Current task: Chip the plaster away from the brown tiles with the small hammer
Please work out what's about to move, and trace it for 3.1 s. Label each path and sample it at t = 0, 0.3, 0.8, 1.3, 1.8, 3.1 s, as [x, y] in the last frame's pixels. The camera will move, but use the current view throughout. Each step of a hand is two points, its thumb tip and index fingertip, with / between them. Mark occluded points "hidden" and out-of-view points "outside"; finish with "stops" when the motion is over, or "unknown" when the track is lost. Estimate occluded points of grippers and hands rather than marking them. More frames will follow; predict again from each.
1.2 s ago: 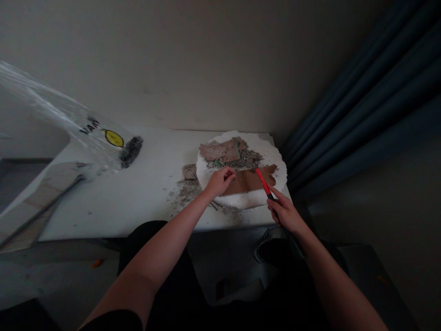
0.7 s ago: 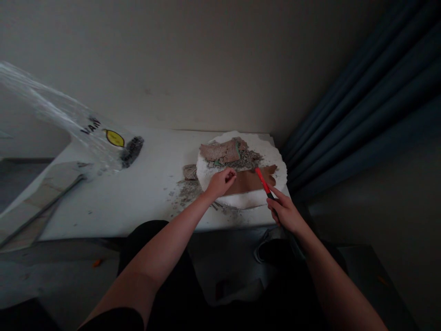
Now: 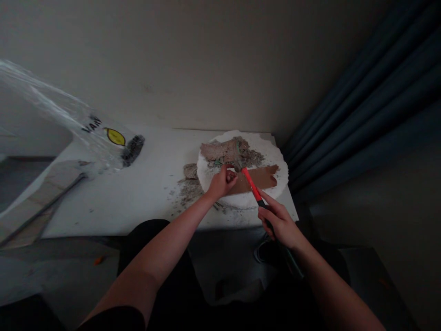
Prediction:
left hand: [236, 179]/[234, 168] [236, 180]/[234, 169] [236, 180]/[234, 169] [236, 180]/[234, 169] [231, 181]/[230, 163] [226, 176]/[231, 166]
right hand: [260, 209]/[259, 187] [259, 210]/[257, 189] [258, 210]/[256, 189] [254, 212]/[253, 192] [252, 212]/[252, 194] unknown

